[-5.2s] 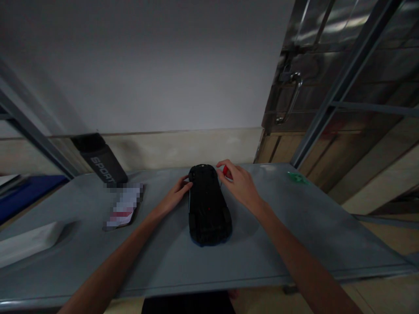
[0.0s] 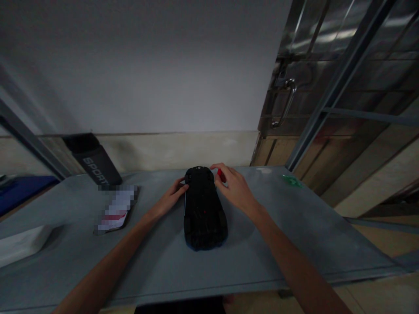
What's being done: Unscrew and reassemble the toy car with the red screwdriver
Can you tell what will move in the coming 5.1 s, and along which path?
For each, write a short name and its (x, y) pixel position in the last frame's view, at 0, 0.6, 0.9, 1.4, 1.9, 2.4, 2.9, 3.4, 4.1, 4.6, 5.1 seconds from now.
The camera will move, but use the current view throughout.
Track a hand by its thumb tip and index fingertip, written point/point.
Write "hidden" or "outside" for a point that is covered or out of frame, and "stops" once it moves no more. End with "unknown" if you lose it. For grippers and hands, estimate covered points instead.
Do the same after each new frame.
red screwdriver: (220, 175) (219, 175) (220, 175) (220, 175) (221, 172) (219, 172) (210, 176) (194, 183) (182, 179) (185, 178) (186, 180)
right hand: (215, 176)/(209, 171) (215, 177)/(208, 171) (217, 176)/(209, 171) (216, 176)/(210, 173) (218, 175)/(212, 173) (220, 176)/(214, 171) (211, 177)/(209, 176) (194, 186)/(194, 190) (181, 182)/(181, 184) stops

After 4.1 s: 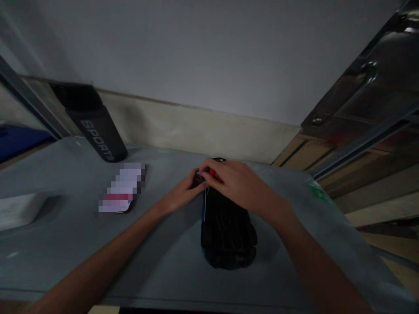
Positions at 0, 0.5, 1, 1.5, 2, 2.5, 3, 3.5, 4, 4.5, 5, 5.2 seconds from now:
red screwdriver: (209, 174) (215, 174) (218, 177) (218, 176) (219, 177) (221, 177) (231, 176) (254, 189) (264, 201) stops
left hand: (210, 183)/(209, 174) (209, 183)/(209, 174) (209, 184)/(209, 176) (209, 184)/(209, 177) (208, 184)/(209, 177) (209, 184)/(209, 176) (209, 183)/(208, 171) (206, 182)/(208, 170) (208, 182)/(209, 168) (210, 184)/(210, 167) (211, 192)/(211, 166) (211, 192)/(209, 166)
right hand: (204, 176)/(202, 177) (206, 177)/(204, 178) (207, 179)/(203, 177) (207, 181)/(203, 180) (207, 182)/(201, 180) (207, 180)/(202, 178) (226, 176)/(220, 175) (246, 188)/(244, 185) (231, 157)/(225, 160) (235, 154)/(228, 158) (213, 177)/(214, 161) (201, 210)/(202, 172)

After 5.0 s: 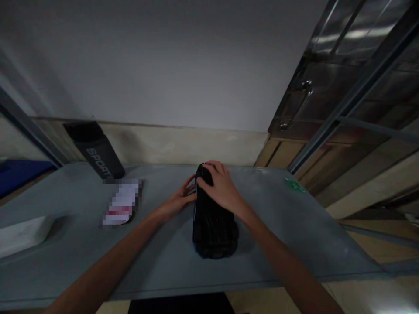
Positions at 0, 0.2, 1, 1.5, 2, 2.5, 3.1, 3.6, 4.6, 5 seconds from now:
black toy car chassis: (215, 209) (215, 209) (250, 205) stops
right hand: (199, 181)/(200, 168) (192, 210)/(191, 179) (263, 198)/(256, 190) (252, 194)/(245, 186) (252, 194)/(246, 189) (252, 194)/(245, 188) (252, 196)/(245, 186) (252, 195)/(244, 187) stops

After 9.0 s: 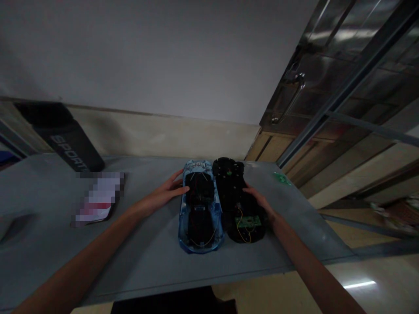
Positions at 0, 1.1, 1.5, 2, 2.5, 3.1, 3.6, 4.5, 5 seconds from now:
black toy car chassis: (237, 200) (237, 199) (238, 202) (251, 190) (252, 192) (205, 205) (201, 207) stops
left hand: (189, 187)/(188, 169) (189, 187)/(188, 169) (188, 187)/(189, 169) (189, 186)/(187, 170) (188, 187)/(188, 169) (188, 187)/(186, 169) (182, 175)/(188, 170) (185, 184)/(186, 171) (184, 184)/(186, 171)
right hand: (239, 190)/(233, 181) (240, 189)/(232, 180) (241, 189)/(236, 185) (259, 175)/(234, 182) (265, 176)/(232, 180) (187, 185)/(202, 168) (193, 169)/(205, 167) (223, 179)/(222, 183) (221, 204)/(219, 205)

